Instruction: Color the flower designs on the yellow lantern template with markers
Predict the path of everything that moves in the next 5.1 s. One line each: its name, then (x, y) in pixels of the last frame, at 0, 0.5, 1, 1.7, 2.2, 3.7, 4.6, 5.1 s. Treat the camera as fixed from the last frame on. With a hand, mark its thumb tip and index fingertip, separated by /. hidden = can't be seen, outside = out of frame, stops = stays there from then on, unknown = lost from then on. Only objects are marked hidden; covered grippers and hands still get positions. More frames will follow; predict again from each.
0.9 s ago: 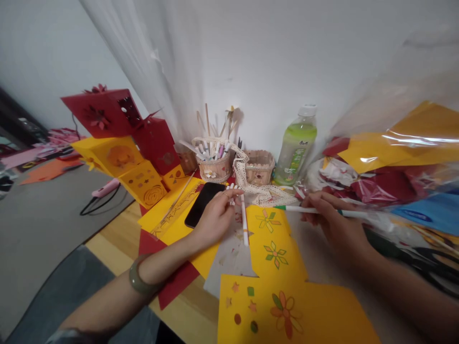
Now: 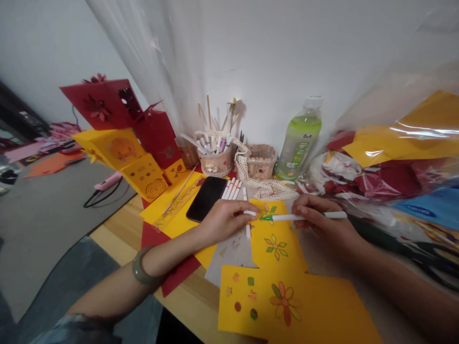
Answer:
white marker with green band: (305, 217) (306, 215) (300, 224) (305, 222) (311, 228) (241, 208) (229, 207) (229, 207)
white cap of green marker: (250, 213) (253, 218) (253, 221) (260, 221) (264, 229) hidden hidden hidden
left hand: (256, 217)/(260, 213) (259, 222)/(262, 215) (262, 223)/(264, 219) (266, 224)/(264, 225) (271, 232)/(265, 238) (214, 183)/(219, 183) (212, 178)/(214, 180) (213, 178)/(214, 184)
right hand: (293, 207)/(299, 220) (295, 204)/(301, 219) (282, 226)/(288, 226) (281, 215)/(274, 221) (284, 219)/(269, 234) (250, 200)/(243, 201) (211, 158)/(210, 146) (200, 148)/(203, 141)

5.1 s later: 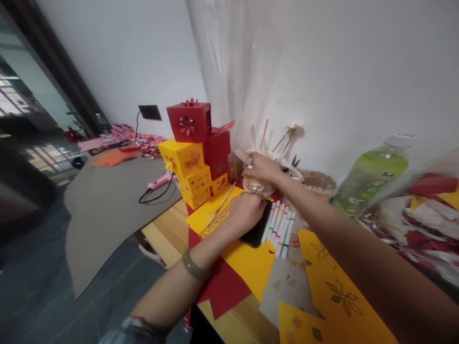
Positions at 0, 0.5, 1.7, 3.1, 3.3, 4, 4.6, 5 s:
small bunch of white markers: (250, 163) (260, 160) (276, 238) hidden hidden hidden hidden hidden
white marker with brown band: hidden hidden hidden hidden hidden (282, 233) (321, 206) (326, 207)
left hand: (263, 200)/(260, 206) (264, 200)/(261, 205) (258, 196)/(255, 200) (261, 201)/(260, 203) (262, 201)/(260, 203) (262, 202)/(259, 203) (276, 209)/(280, 205) (289, 214)/(287, 209)
right hand: (248, 166)/(250, 160) (255, 156)/(258, 154) (279, 236)/(276, 239) (310, 222)/(311, 230) (300, 221)/(301, 225) (290, 221)/(290, 227) (301, 208)/(306, 209) (304, 209)/(304, 210)

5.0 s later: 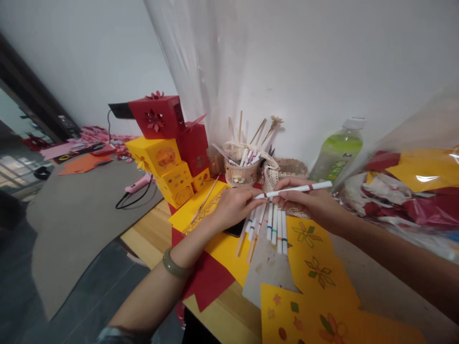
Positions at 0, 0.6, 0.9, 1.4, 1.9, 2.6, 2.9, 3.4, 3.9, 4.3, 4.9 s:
white marker with brown band: (296, 189) (304, 194) (323, 209) (341, 218) (359, 227) (350, 240) (350, 241) (352, 240) (352, 241) (353, 240) (352, 236)
white cap of brown marker: (260, 196) (265, 201) (274, 214) hidden hidden hidden hidden hidden hidden hidden hidden
left hand: (265, 201)/(264, 196) (270, 207)/(258, 206) (279, 219)/(265, 219) (282, 215)/(273, 231) (295, 253)/(299, 246) stops
right hand: (276, 193)/(277, 195) (272, 192)/(269, 201) (289, 207)/(280, 219) unknown

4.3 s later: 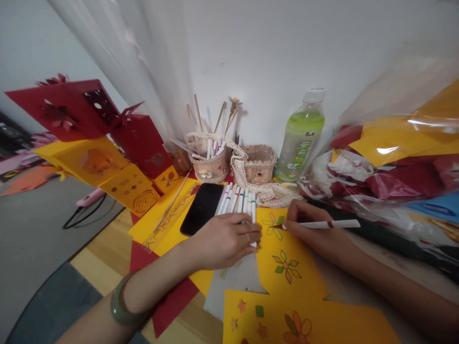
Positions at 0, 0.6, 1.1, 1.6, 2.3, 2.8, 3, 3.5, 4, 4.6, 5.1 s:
white marker with brown band: (317, 225) (316, 222) (314, 227) (313, 227) (313, 231) (313, 233) (312, 233) (313, 233) (314, 233) (317, 228) (317, 232)

